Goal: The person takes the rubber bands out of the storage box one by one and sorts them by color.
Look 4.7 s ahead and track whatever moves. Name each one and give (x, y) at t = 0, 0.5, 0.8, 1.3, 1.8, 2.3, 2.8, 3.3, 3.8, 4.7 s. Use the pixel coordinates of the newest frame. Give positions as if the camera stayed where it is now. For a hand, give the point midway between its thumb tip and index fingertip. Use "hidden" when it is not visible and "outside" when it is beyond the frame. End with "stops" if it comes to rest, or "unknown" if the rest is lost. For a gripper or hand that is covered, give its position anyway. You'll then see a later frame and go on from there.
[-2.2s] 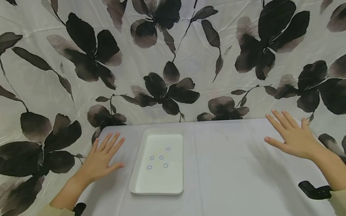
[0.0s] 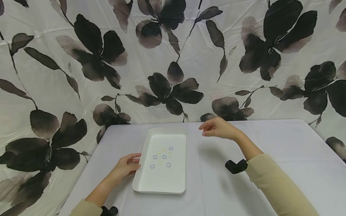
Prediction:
right hand: (195, 132) (182, 136) (174, 139) (168, 145) (166, 146) (166, 148) (167, 150) (167, 150) (164, 151) (171, 144)

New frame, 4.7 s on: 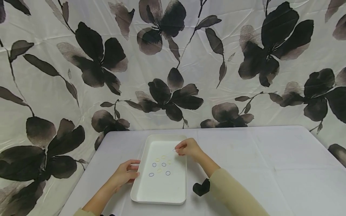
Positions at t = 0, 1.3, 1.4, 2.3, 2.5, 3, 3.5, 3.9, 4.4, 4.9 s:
blue rubber band: (175, 150) (195, 149) (195, 150) (195, 154) stops
right hand: (171, 150) (191, 148) (191, 149) (191, 153) (192, 152) (191, 148) (184, 143) (176, 144) (170, 149) (164, 155)

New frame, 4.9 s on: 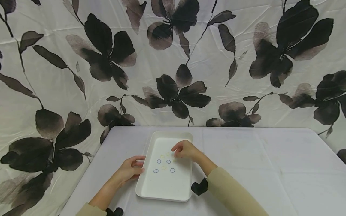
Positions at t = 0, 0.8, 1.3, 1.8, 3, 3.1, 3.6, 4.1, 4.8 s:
yellow rubber band: (174, 160) (174, 160) (174, 159) (174, 161) (179, 155) (180, 154) (184, 153) (191, 153) (197, 156)
right hand: (170, 153) (169, 158) (170, 160) (170, 160) (175, 152) (175, 151) (180, 151) (186, 152) (193, 154)

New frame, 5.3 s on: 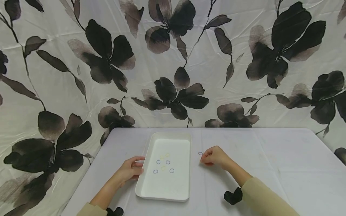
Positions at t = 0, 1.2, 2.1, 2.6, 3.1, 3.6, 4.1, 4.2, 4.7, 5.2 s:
blue rubber band: (171, 170) (171, 170) (171, 170) (171, 170) (171, 170) (171, 170) (171, 171) (171, 173) (170, 171) (170, 163)
right hand: (196, 160) (196, 159) (183, 151) (176, 153) (169, 160) (167, 168) (168, 171) (167, 172) (167, 170) (167, 162)

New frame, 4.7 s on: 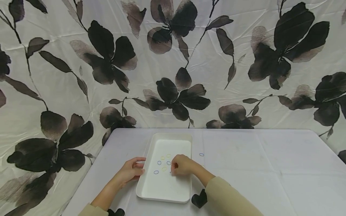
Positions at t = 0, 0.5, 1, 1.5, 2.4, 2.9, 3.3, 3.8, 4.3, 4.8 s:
blue rubber band: (171, 172) (171, 164) (173, 159) (183, 155) (201, 153) (208, 155) stops
right hand: (168, 171) (168, 163) (170, 159) (179, 155) (197, 152) (203, 152) (204, 153) (203, 153) (202, 153) (200, 150)

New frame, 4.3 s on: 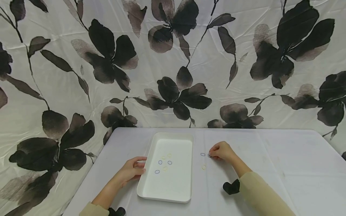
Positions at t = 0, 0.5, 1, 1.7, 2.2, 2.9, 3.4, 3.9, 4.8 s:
right hand: (204, 153) (201, 150) (194, 145) (182, 146) (175, 148) (166, 152) (165, 154) (168, 156) (172, 152)

